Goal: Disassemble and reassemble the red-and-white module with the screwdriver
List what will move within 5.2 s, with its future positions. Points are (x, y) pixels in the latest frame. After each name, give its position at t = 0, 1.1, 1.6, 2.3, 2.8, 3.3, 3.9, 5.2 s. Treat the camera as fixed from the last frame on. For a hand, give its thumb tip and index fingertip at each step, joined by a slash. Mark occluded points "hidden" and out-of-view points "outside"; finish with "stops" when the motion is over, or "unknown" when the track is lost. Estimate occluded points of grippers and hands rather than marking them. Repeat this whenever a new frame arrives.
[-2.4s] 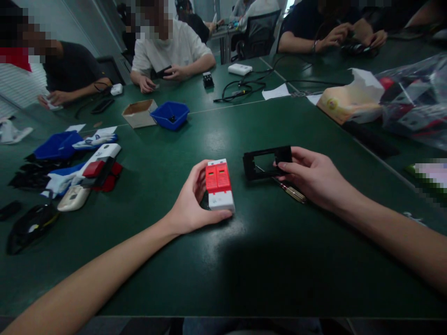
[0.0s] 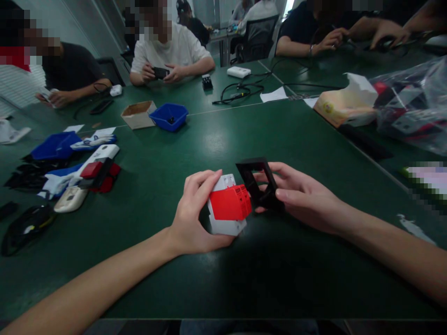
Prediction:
red-and-white module: (229, 206) (234, 205) (239, 190) (238, 206) (242, 205) (247, 202) (235, 217) (226, 198)
black plastic mounting frame: (259, 184) (240, 206) (243, 189) (243, 207) (248, 205) (237, 200) (223, 196) (213, 190)
small black clamp bracket: (203, 197) (203, 197) (203, 197) (203, 197) (203, 197) (203, 197) (203, 197) (262, 181)
left hand: (232, 229)/(224, 171) (242, 231)/(240, 183) (249, 220)/(231, 173) (231, 206)/(254, 194) (245, 224)/(228, 171) (248, 234)/(233, 173) (248, 233)/(241, 194) (238, 207)/(228, 183)
right hand: (272, 192)/(257, 172) (241, 222)/(237, 200) (245, 207)/(245, 186) (246, 235)/(243, 178) (253, 224)/(251, 182) (257, 220)/(267, 190) (249, 252)/(240, 213) (258, 186)/(253, 184)

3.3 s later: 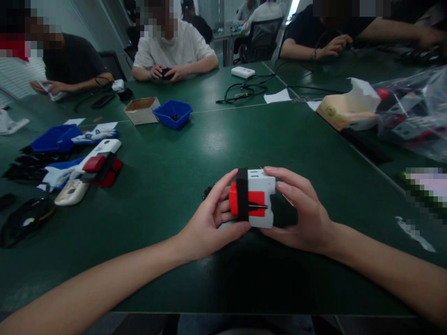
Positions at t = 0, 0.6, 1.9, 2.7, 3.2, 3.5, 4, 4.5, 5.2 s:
red-and-white module: (253, 199) (241, 214) (231, 195) (229, 186) (230, 186) (230, 188) (229, 189) stops
black plastic mounting frame: (242, 197) (229, 192) (219, 187) stops
small black clamp bracket: (207, 193) (207, 193) (265, 179) (237, 195) (235, 197) stops
left hand: (253, 230)/(239, 171) (255, 230)/(246, 192) (243, 204)/(232, 180) (249, 207)/(230, 174) (246, 202)/(231, 174) stops
right hand: (261, 217)/(277, 186) (253, 248)/(248, 209) (262, 185)/(257, 183) (247, 202)/(241, 194) (245, 203)/(243, 198) (244, 202)/(245, 196) (245, 201)/(243, 202) (245, 201)/(244, 202) (241, 205)/(242, 205)

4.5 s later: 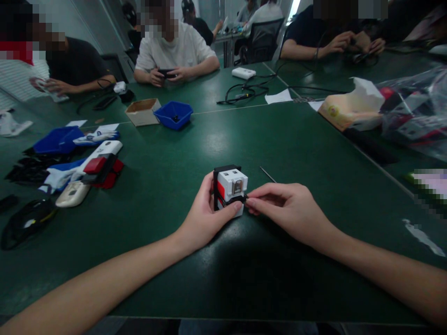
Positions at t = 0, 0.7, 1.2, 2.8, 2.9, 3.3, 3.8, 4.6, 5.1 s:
red-and-white module: (230, 191) (231, 193) (227, 192) (218, 181) stops
black plastic mounting frame: (217, 186) (217, 188) (214, 184) (205, 177) stops
small black clamp bracket: (235, 199) (234, 201) (228, 196) (223, 188) (223, 187) (224, 189) (225, 189) (221, 186) (222, 186)
screwdriver: (268, 175) (268, 175) (279, 185) hidden hidden (254, 224) (250, 232) (256, 219) (257, 217)
left hand: (244, 203)/(230, 176) (245, 204)/(232, 177) (241, 197)/(227, 180) (232, 187)/(217, 171) (232, 187)/(217, 171) (232, 189)/(217, 171) (233, 190)/(217, 170) (230, 186)/(214, 170) (230, 187)/(214, 171)
right hand: (247, 203)/(245, 204) (242, 208)/(244, 207) (278, 194)/(274, 181) unknown

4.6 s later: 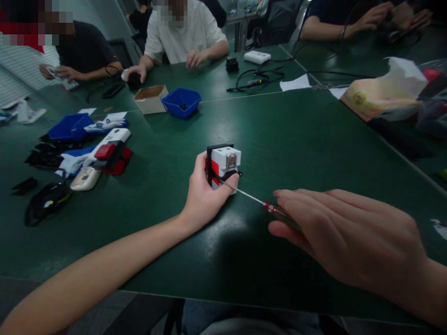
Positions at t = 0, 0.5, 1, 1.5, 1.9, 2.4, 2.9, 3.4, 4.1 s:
right hand: (272, 222)/(275, 211) (271, 221)/(276, 211) (272, 219)/(272, 208) (270, 218)/(269, 208) (270, 220)/(271, 211) (271, 220)/(271, 212) (273, 221)/(271, 215) (275, 220)/(271, 215) (281, 216)/(272, 212)

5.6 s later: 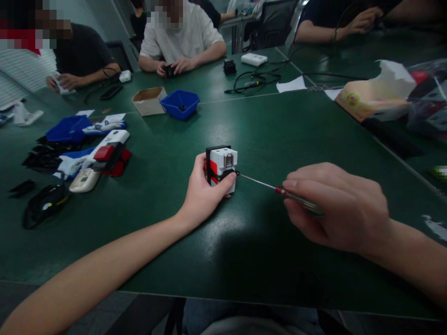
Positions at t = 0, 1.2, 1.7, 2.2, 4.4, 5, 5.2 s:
screwdriver: (281, 191) (280, 192) (282, 191) (282, 193) (276, 196) stops
right hand: (286, 198)/(276, 194) (286, 200)/(273, 190) (285, 199)/(273, 189) (284, 196)/(274, 190) (289, 221)/(265, 216) (278, 233)/(262, 228) (289, 225)/(265, 221)

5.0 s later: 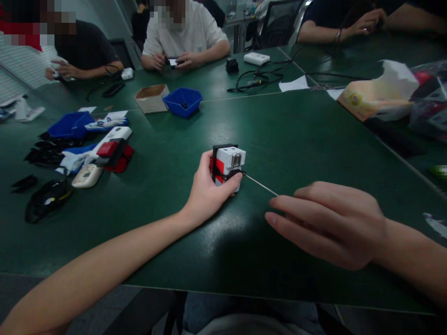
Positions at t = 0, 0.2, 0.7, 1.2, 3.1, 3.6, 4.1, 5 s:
red-and-white module: (229, 167) (230, 166) (216, 163) (156, 112) (145, 120) stops
black plastic mounting frame: (216, 162) (216, 161) (203, 157) (144, 111) (144, 120) stops
small black clamp bracket: (234, 172) (235, 172) (217, 162) (161, 120) hidden hidden hidden hidden
screwdriver: (278, 195) (279, 193) (268, 173) (257, 178) (265, 177) (266, 177) (275, 166) (285, 178)
black plastic mounting frame: (117, 154) (117, 154) (117, 154) hidden (121, 142) (119, 141) (175, 145) (265, 189)
left hand: (241, 175)/(225, 155) (242, 175)/(226, 155) (229, 161)/(217, 153) (166, 127)/(152, 104) (143, 149)/(123, 146) (137, 141)/(117, 138) (187, 149)/(169, 130) (223, 181)/(228, 168)
right hand: (282, 227)/(266, 222) (293, 220)/(269, 215) (273, 178)/(263, 168) (261, 181)/(252, 180) (268, 179)/(260, 179) (269, 180)/(261, 179) (273, 170)/(264, 163) (273, 185)/(271, 187)

